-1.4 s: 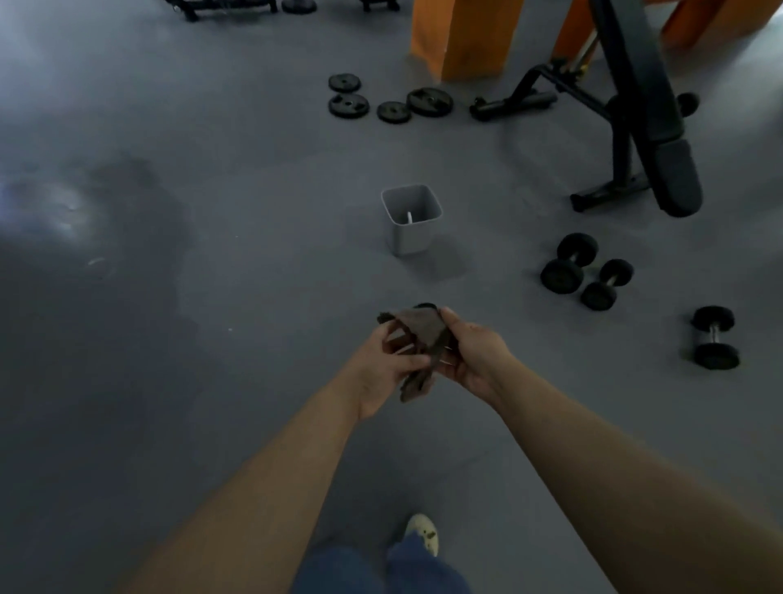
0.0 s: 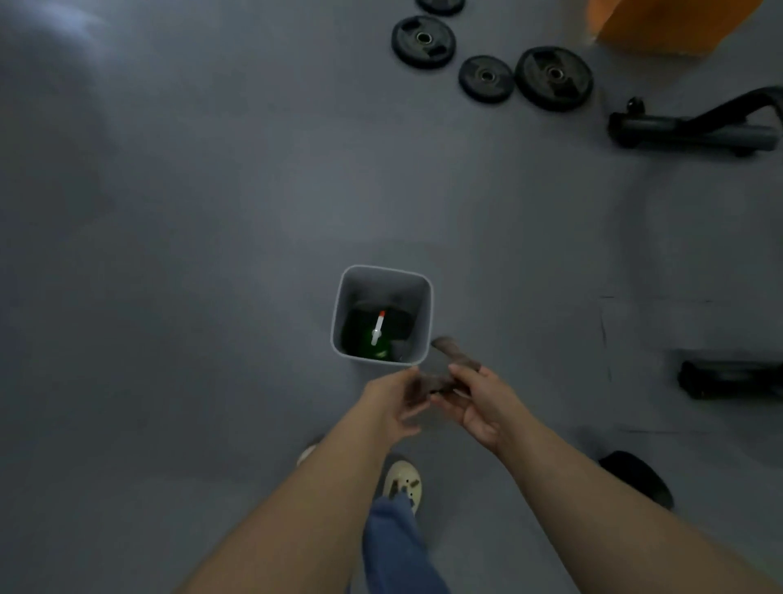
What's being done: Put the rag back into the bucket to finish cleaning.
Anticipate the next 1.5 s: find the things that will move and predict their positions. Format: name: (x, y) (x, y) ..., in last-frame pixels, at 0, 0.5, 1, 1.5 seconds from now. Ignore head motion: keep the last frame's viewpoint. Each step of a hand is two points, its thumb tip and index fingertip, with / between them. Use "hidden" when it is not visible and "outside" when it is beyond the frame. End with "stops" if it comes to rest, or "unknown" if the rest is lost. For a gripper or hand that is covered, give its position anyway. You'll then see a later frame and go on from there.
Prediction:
brown cloth rag: (443, 367) (422, 300) (402, 363) (406, 345)
left hand: (422, 373)/(427, 379) (405, 306)/(402, 296) (385, 375)/(379, 365) (386, 355)/(382, 340)
right hand: (447, 371)/(447, 366) (436, 304)/(439, 299) (414, 372)/(416, 367) (420, 348)/(422, 343)

